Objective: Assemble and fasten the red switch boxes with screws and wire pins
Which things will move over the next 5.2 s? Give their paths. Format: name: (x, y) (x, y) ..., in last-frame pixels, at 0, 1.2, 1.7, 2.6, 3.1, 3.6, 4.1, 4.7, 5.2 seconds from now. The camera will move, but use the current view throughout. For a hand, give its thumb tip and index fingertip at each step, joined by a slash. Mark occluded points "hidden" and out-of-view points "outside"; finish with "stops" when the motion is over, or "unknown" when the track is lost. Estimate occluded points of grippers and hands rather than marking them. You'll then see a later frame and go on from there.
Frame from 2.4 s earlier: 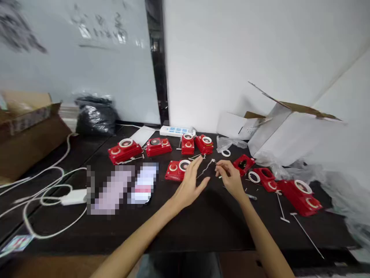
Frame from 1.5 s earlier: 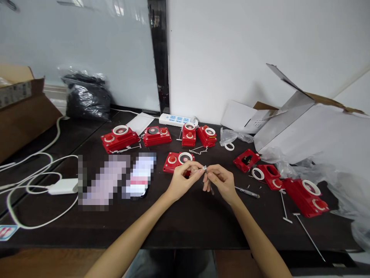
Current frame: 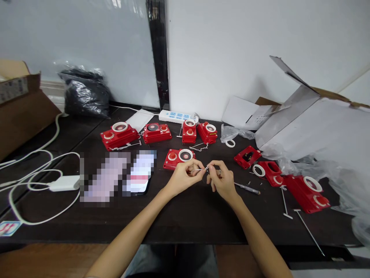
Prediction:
red switch box with white ring: (178, 159) (178, 159) (178, 159) (178, 159) (178, 159) (178, 159) (178, 159) (183, 162) (186, 185)
clear-handled screwdriver: (247, 188) (247, 188) (247, 188) (247, 188) (247, 188) (247, 188) (247, 188) (242, 192) (256, 197)
thin white wire: (201, 169) (202, 167) (203, 167) (200, 168) (210, 183) (198, 175) (201, 176) (201, 176) (204, 190)
white T-shaped pin: (214, 169) (214, 164) (219, 161) (211, 169) (219, 159) (217, 161) (220, 169) stops
left hand: (206, 171)/(203, 172) (205, 171)/(198, 174) (202, 171)/(196, 174) (203, 169)/(199, 173) (209, 182)/(207, 184) (219, 200)/(219, 200) (222, 203)/(229, 195) (184, 172)/(187, 153) (193, 190)/(179, 167)
right hand: (208, 168)/(207, 168) (210, 166)/(209, 167) (213, 163)/(210, 161) (206, 168)/(205, 173) (216, 160)/(216, 160) (215, 161)/(212, 162) (215, 163)/(214, 157) (244, 192)/(239, 188) (248, 185)/(236, 173)

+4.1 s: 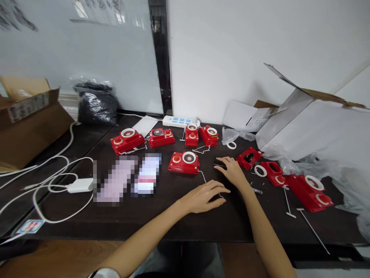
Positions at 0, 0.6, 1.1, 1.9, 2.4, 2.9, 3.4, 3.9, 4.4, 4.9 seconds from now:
red switch box with white ring: (184, 162) (187, 164) (191, 180) (188, 193) (190, 196) (196, 201) (197, 195) (196, 196) (196, 197) (205, 199)
clear-handled screwdriver: (256, 191) (245, 194) hidden hidden hidden hidden hidden hidden hidden hidden
thin white wire: (204, 178) (204, 178) (207, 191) (208, 192) (209, 191) (205, 183) (207, 180) (207, 180) (207, 181) (215, 181)
left hand: (225, 202)/(232, 194) (188, 174)/(190, 155) (197, 190)/(183, 169) (197, 208)/(185, 172) (196, 217)/(191, 168) (199, 210)/(196, 188) (202, 201)/(197, 184) (202, 201)/(198, 185) (203, 202)/(198, 187) (214, 204)/(208, 190)
right hand: (217, 165)/(216, 159) (246, 192)/(242, 188) (247, 182)/(236, 173) (234, 157)/(225, 163) (245, 169)/(241, 172) (234, 199)/(240, 195) (231, 190)/(234, 185) (230, 189)/(234, 184) (226, 189)/(231, 181) (235, 183)/(254, 192)

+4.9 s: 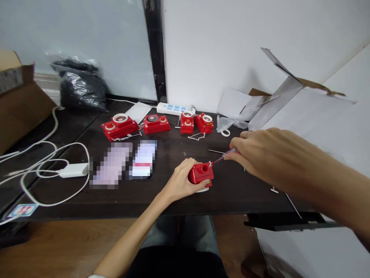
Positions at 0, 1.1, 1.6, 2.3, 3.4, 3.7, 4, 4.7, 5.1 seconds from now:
clear-handled screwdriver: (225, 155) (217, 156) (212, 159) (220, 157) (215, 159) (212, 161) (210, 164) (207, 167) (205, 167)
thin white wire: (210, 164) (207, 162) (204, 162) (204, 162) (201, 163) (201, 163) (202, 163) (201, 163) (204, 156)
left hand: (209, 181)/(203, 170) (205, 178)/(197, 170) (203, 178)/(196, 170) (203, 179)/(197, 168) (201, 179)/(193, 170) (201, 180)/(194, 169) (201, 179)/(195, 169) (199, 180)/(198, 160) (199, 179)/(197, 165)
right hand: (229, 157)/(245, 165) (229, 154)/(228, 155) (227, 153)/(225, 157) (227, 154)/(234, 159) (227, 154)/(221, 153) (228, 158)/(224, 163) (226, 161)/(219, 161) (206, 169)/(206, 165) (206, 166)/(201, 164)

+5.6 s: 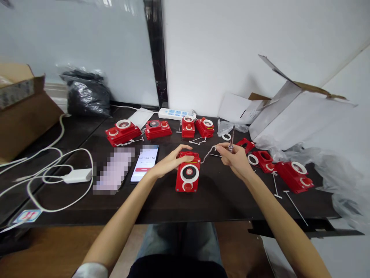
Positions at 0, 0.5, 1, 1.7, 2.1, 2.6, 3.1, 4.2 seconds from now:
red switch box with white ring: (188, 173) (185, 176) (192, 169) (184, 155) stops
clear-handled screwdriver: (231, 144) (224, 149) (253, 148) (228, 154) (221, 157) (229, 152) (243, 161) (222, 157)
thin white wire: (208, 153) (206, 159) (220, 157) (210, 162) (206, 168) (216, 168) (222, 167) hidden
left hand: (194, 158)/(192, 151) (197, 155)/(192, 161) (193, 184)/(195, 154) (206, 167)/(207, 151) (205, 165)/(205, 162) (207, 168)/(208, 167) (227, 152)/(229, 153) (187, 165)/(179, 145)
right hand: (217, 148)/(215, 149) (213, 153)/(212, 154) (239, 145)/(238, 151) (210, 161)/(208, 160) (205, 164)/(203, 164) (217, 155)/(218, 156) (238, 166)/(238, 169) (220, 159)/(218, 158)

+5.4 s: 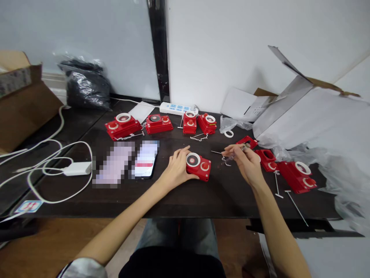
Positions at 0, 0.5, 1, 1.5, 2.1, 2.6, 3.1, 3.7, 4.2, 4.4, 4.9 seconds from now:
clear-handled screwdriver: (232, 151) (217, 145) (215, 145) (216, 143) (213, 144) (213, 146) (213, 147) (214, 137) (217, 142) (221, 146) (220, 147)
right hand: (235, 147)/(229, 150) (221, 130)/(217, 138) (223, 129)/(218, 143) (223, 127)/(219, 137) (219, 125)/(217, 135) (214, 134)/(223, 143) (223, 125)/(220, 141) (209, 131)/(208, 137) (211, 139)/(214, 142) (215, 140)/(219, 142) (219, 140)/(219, 142)

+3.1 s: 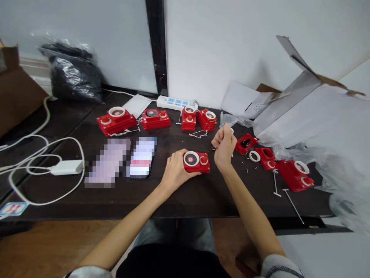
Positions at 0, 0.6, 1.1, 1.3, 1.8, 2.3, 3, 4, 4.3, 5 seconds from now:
clear-handled screwdriver: (215, 147) (216, 136) (219, 140) (223, 145) (222, 147) (222, 146) (222, 137) (217, 133) (217, 137) (216, 145)
right hand: (228, 123)/(222, 140) (212, 129)/(210, 135) (213, 138)/(216, 141) (217, 139)/(221, 141) (222, 139)/(222, 141) (221, 138)/(222, 141) (219, 132)/(217, 140) (219, 119)/(216, 131) (215, 129)/(212, 127) (211, 140)/(226, 139)

